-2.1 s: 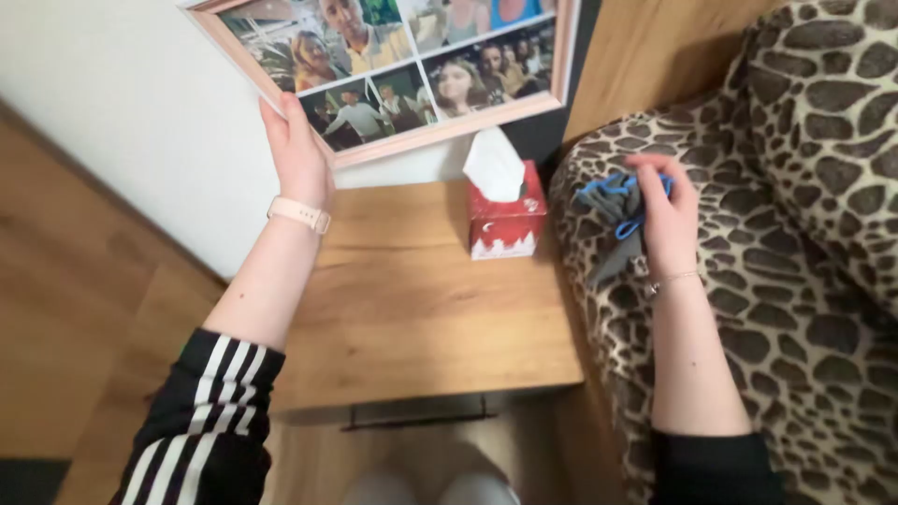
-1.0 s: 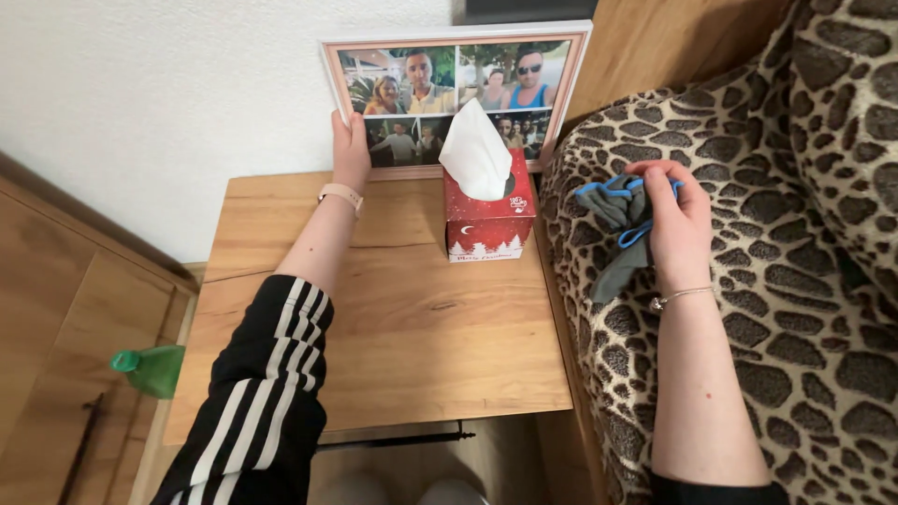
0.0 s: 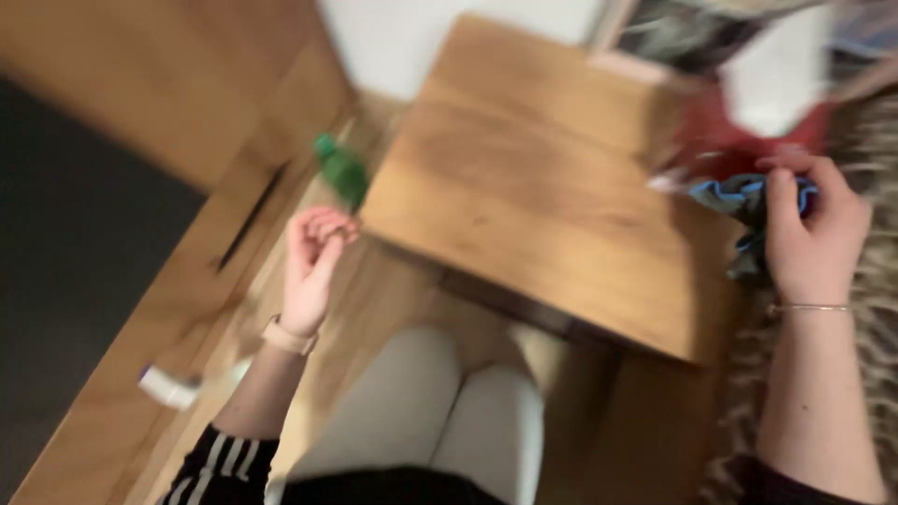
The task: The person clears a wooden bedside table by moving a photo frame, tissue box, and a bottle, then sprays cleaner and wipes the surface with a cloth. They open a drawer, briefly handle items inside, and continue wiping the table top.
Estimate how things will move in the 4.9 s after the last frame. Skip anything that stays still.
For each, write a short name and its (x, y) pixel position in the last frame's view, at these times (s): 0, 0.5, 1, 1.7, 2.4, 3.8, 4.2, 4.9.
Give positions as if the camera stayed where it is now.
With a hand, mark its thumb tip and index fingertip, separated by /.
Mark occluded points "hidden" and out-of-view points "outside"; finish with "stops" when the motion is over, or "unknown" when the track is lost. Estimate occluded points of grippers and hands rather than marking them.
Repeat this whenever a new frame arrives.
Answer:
green plastic bottle: (341, 171) (341, 171) (307, 177) (333, 425) (353, 377) (423, 92) (415, 100) (415, 100)
gray cloth with blue trim: (747, 210) (587, 229) (574, 250) (586, 266) (586, 266) (586, 266) (572, 255) (615, 284)
left hand: (336, 236)/(330, 214) (266, 193)/(257, 169) (267, 145)/(267, 133) outside outside/(313, 415) (425, 50)/(417, 31) (373, 88)/(356, 54) (161, 333)/(169, 322)
right hand: (784, 169)/(767, 164) (548, 219)/(571, 211) (512, 234)/(533, 208) (322, 459)/(368, 383) (326, 446)/(379, 337) (454, 237)/(530, 204) (569, 275)/(581, 244) (594, 336)/(599, 289)

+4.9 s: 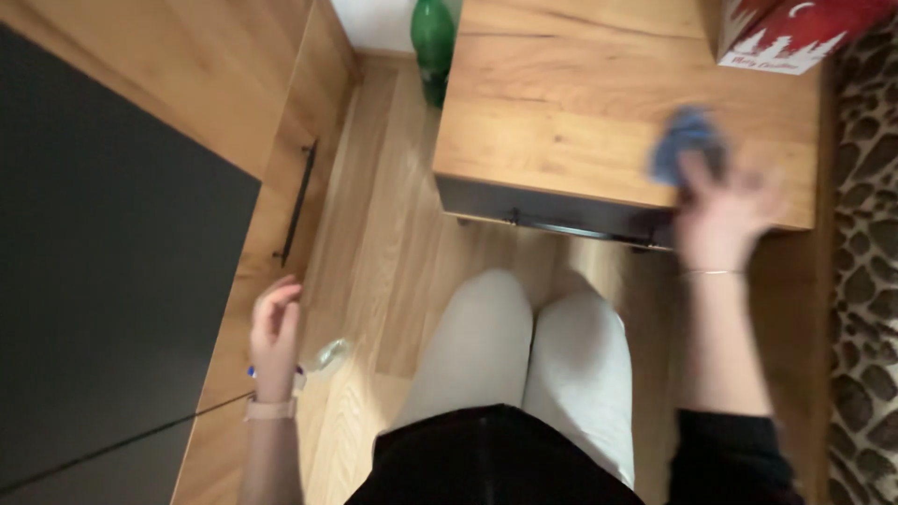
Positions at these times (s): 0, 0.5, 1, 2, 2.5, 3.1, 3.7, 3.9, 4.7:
gray cloth with blue trim: (690, 151) (495, 133) (646, 189) (567, 150) (504, 71) (477, 29) (713, 53) (809, 23) (809, 124)
clear spray bottle with white and blue trigger: (317, 362) (317, 362) (309, 378) (444, 62) outside outside outside outside outside
left hand: (294, 305)/(299, 292) (235, 423)/(214, 403) (320, 370)/(266, 370) (391, 20)/(399, 51) outside outside outside outside outside
right hand: (688, 201)/(689, 152) (454, 164)/(435, 146) (627, 215)/(606, 207) (572, 155)/(564, 116) (519, 66)/(496, 35) outside/(450, 0) (690, 23)/outside (746, 21)/outside (852, 43)/outside

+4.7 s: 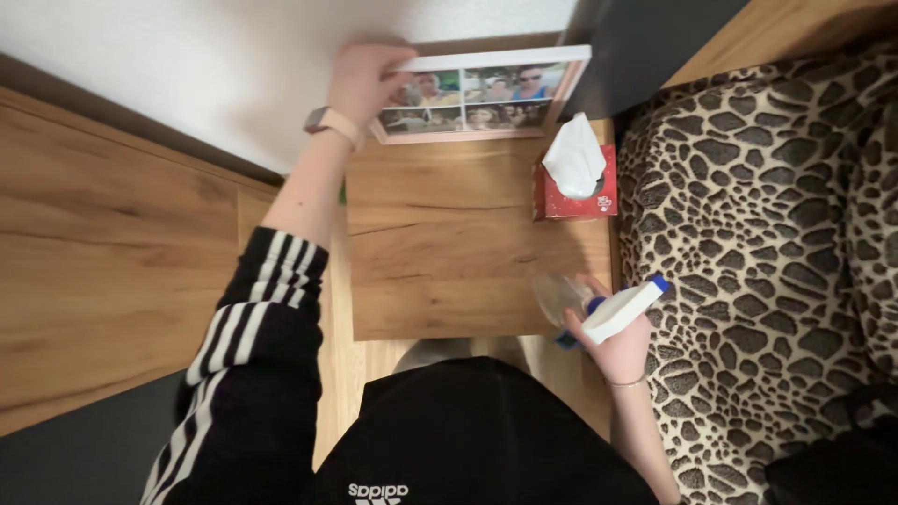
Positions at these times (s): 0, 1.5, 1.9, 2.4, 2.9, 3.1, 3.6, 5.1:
pink-framed photo collage: (467, 98) (451, 100) (446, 101) (426, 94) stops
red tissue box: (575, 182) (575, 182) (575, 182) (577, 189) (598, 157) (601, 149) (589, 145) (589, 145)
gray cloth with blue trim: (568, 337) (563, 336) (562, 340) (573, 343) (598, 358) (600, 359) (592, 364) (380, 329)
clear spray bottle with white and blue trigger: (592, 306) (580, 303) (582, 309) (593, 311) (626, 333) (628, 333) (612, 336) (273, 414)
left hand: (415, 71)/(414, 53) (374, 125)/(357, 104) (370, 128)/(354, 109) (569, 230)/(531, 174) (588, 199)/(546, 155) (592, 192)/(551, 153) (583, 236)/(553, 192) (311, 420)/(290, 400)
right hand: (568, 313)/(582, 279) (548, 312)/(574, 285) (554, 316)/(574, 283) (567, 317)/(588, 286) (593, 334)/(613, 304) (599, 337)/(618, 309) (586, 340)/(604, 304) (354, 348)/(333, 329)

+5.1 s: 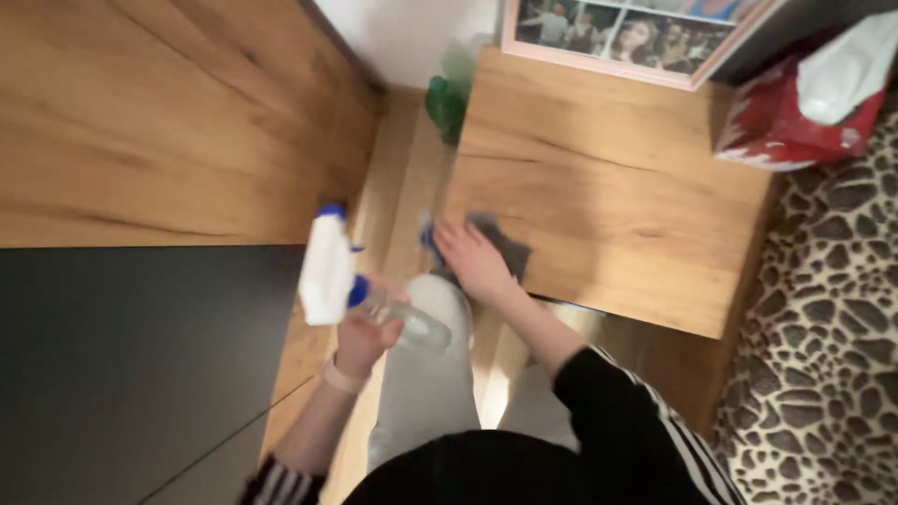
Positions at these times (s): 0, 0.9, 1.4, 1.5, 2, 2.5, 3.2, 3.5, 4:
gray cloth with blue trim: (480, 250) (551, 325) outside outside hidden hidden outside outside outside
clear spray bottle with white and blue trigger: (372, 297) (236, 273) outside outside hidden hidden outside outside outside
left hand: (409, 317)/(390, 289) (287, 292)/(241, 275) outside outside unknown
right hand: (447, 261)/(432, 234) (515, 341)/(515, 328) outside outside unknown

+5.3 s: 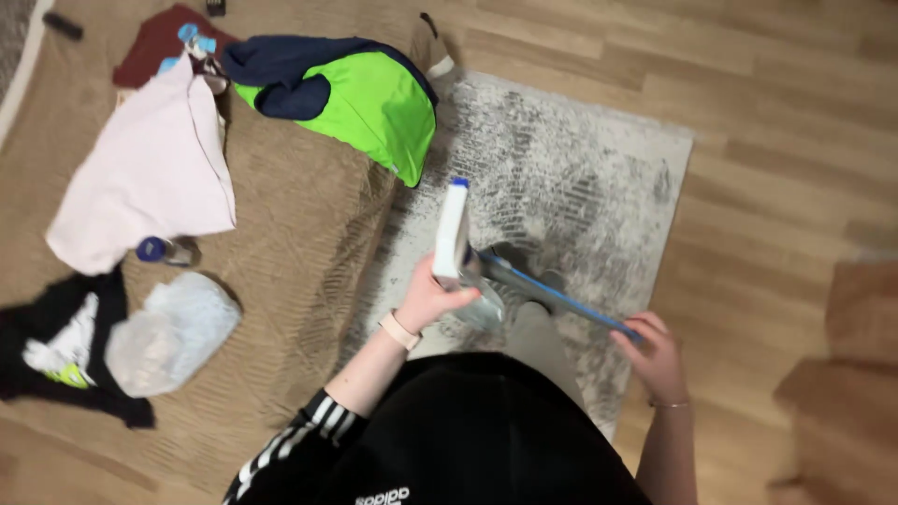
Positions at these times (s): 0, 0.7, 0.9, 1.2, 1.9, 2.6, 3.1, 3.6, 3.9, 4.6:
gray cloth with blue trim: (554, 295) (444, 379) (432, 278) (364, 133) outside hidden hidden hidden outside outside
clear spray bottle with white and blue trigger: (463, 269) (426, 403) (403, 304) (375, 154) outside outside outside outside outside outside
left hand: (479, 292)/(469, 266) (455, 425)/(438, 402) (440, 324)/(420, 302) (395, 171)/(371, 152) outside outside outside outside outside outside
right hand: (613, 335)/(620, 327) (448, 369)/(441, 355) (437, 293)/(432, 261) (401, 149)/(390, 121) outside outside outside outside outside outside

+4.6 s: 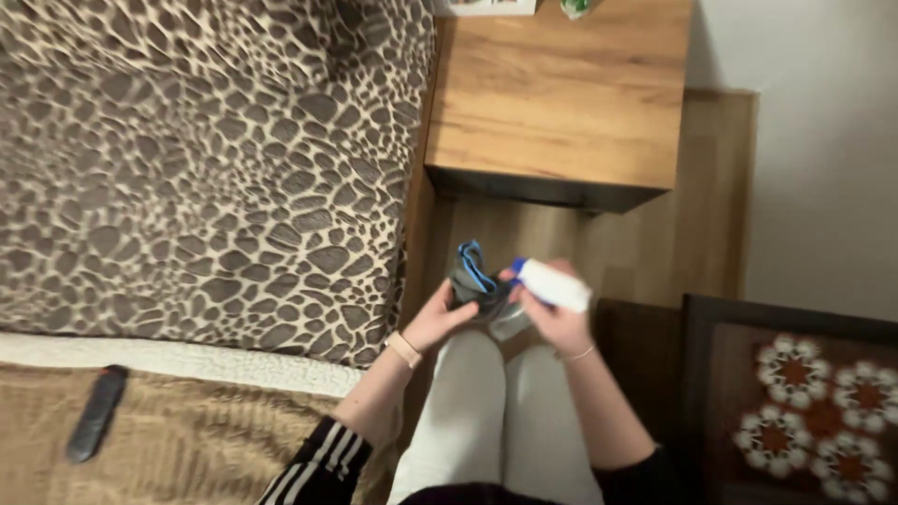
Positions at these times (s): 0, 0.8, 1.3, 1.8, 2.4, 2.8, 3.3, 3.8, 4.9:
gray cloth with blue trim: (478, 281) (495, 287) (496, 289) (504, 303) (499, 293) (503, 298) (533, 328) (537, 335) (505, 299)
clear spray bottle with white and blue trigger: (533, 297) (479, 306) (480, 307) (486, 317) (481, 312) (488, 315) (506, 342) (512, 349) (485, 312)
dark gray nightstand drawer: (544, 194) (544, 194) (540, 209) (536, 236) (543, 186) (542, 189) (539, 246) (542, 257) (543, 185)
left hand: (478, 307)/(473, 277) (486, 324)/(490, 296) (484, 333)/(482, 284) (491, 344)/(491, 291) (487, 339)/(485, 287) (493, 341)/(491, 291) (510, 366)/(514, 332) (509, 369)/(508, 345) (493, 338)/(495, 315)
right hand: (517, 292)/(509, 276) (515, 215)/(520, 199) (516, 242)/(522, 223) (516, 271)/(518, 248) (517, 223)/(527, 194) (518, 224)/(529, 201) (515, 285)/(524, 258) (515, 291)/(524, 269) (513, 223)/(528, 199)

